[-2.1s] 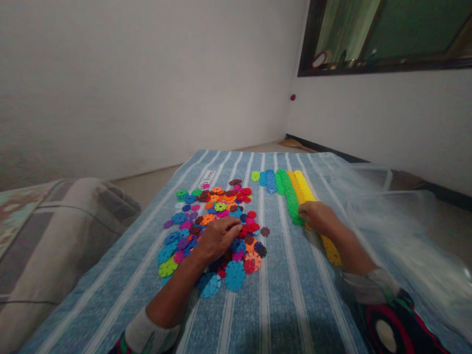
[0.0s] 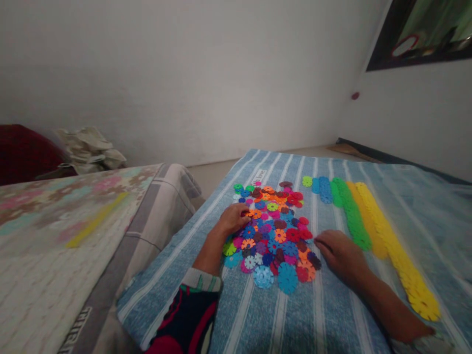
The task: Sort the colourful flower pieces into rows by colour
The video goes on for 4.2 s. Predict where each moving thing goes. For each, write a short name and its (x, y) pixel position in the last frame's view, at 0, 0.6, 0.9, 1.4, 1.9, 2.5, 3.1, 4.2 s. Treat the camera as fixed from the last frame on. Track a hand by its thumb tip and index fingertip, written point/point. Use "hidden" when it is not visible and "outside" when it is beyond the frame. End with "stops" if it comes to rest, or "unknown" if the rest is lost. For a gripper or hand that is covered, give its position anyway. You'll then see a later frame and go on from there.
lime green flower piece: (272, 206) (272, 206) (272, 206) hidden hidden (260, 197) (261, 195) hidden
left hand: (249, 220)/(251, 216) (239, 210)/(244, 208) (234, 205)/(236, 204) (228, 204)/(232, 206) stops
right hand: (318, 242)/(316, 245) (318, 242)/(316, 245) (307, 231)/(306, 236) (255, 204)/(255, 203) (258, 204)/(259, 207) (257, 202)/(260, 205) (264, 202)/(264, 204) (243, 206)/(246, 202)

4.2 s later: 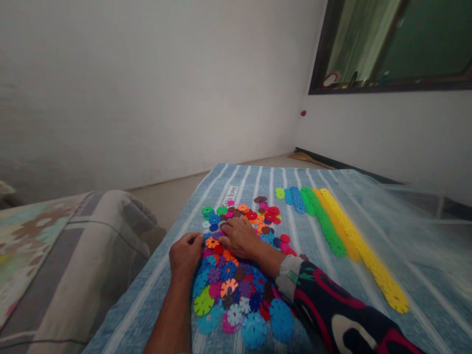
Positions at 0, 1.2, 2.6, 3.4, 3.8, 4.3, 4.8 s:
right hand: (219, 239)/(222, 232) (244, 245)/(248, 238) (258, 269)/(257, 257) (260, 241)/(256, 232) (261, 235)/(258, 225) (263, 229)/(262, 220) (272, 236)/(274, 228)

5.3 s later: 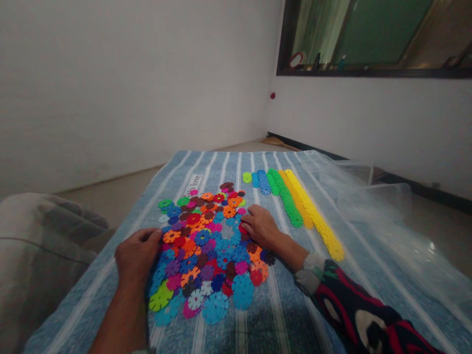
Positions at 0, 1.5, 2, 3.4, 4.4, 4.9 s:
orange flower piece: (256, 257) (256, 257) (258, 261) (256, 234) (255, 241) (254, 244)
left hand: (158, 233)/(158, 233) (160, 234)/(162, 234) (160, 234)/(162, 233) (160, 234)/(160, 233) (162, 238)/(166, 239) (167, 238)/(170, 240)
right hand: (241, 224)/(244, 225) (254, 233)/(245, 231) (256, 257)/(265, 255) (260, 236)/(260, 236) (257, 241)/(255, 235) (255, 243)/(253, 237)

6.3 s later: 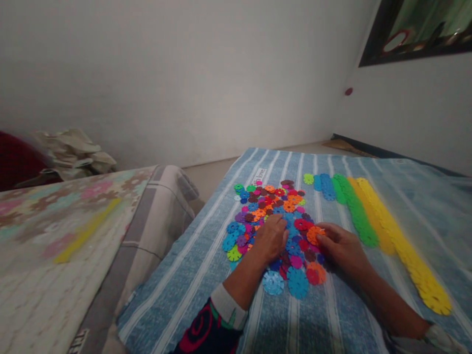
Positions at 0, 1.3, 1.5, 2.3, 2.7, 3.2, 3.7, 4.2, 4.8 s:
orange flower piece: (316, 235) (322, 232) (321, 232) (321, 230) (319, 229) (320, 227) (324, 225) (328, 224) (322, 228)
left hand: (287, 232)/(288, 232) (243, 215)/(245, 213) (241, 230)/(242, 221) (239, 227)/(237, 224) (243, 230)/(238, 227) (245, 232)/(239, 227) (250, 232)/(246, 228) (281, 253)/(280, 241) (283, 257)/(283, 249)
right hand: (315, 234)/(314, 229) (322, 230)/(321, 225) (322, 230)/(320, 225) (323, 227)/(318, 221) (322, 227)/(316, 219) (322, 225)/(316, 217) (326, 224)/(321, 218) (330, 222)/(326, 217) (324, 226)/(320, 220)

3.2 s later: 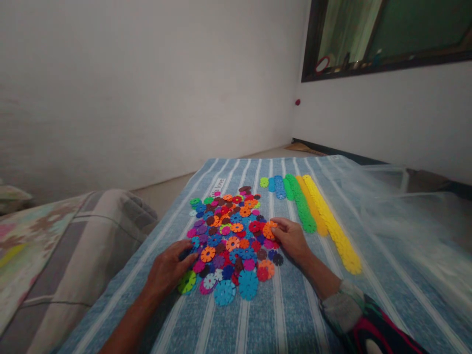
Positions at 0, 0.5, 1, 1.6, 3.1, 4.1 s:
orange flower piece: (271, 230) (273, 228) (277, 226) (272, 231) (263, 236) (260, 238)
left hand: (198, 253)/(194, 249) (203, 252)/(202, 248) (232, 266)/(233, 254) (236, 269)/(238, 261) (226, 238)/(225, 234) (231, 239)/(223, 236)
right hand: (271, 229)/(267, 222) (273, 227)/(271, 221) (277, 224)/(276, 219) (272, 228)/(271, 224) (266, 238)/(258, 231) (264, 241)/(256, 235)

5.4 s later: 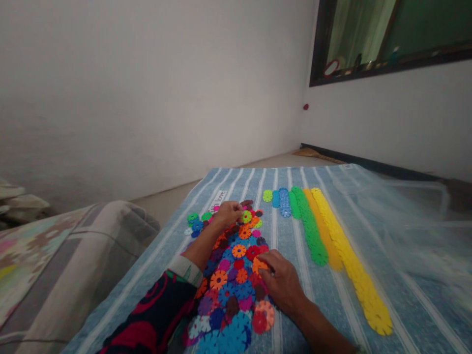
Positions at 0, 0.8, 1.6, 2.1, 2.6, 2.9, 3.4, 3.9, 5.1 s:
lime green flower piece: (246, 216) (267, 197) (267, 198) (267, 198) (267, 198) (267, 198) hidden hidden hidden
lime green flower piece: (257, 223) (257, 223) (257, 223) (256, 220) (255, 216) (262, 201) (267, 198) stops
left hand: (241, 215)/(242, 214) (261, 197)/(264, 195) (255, 223)/(255, 221) unknown

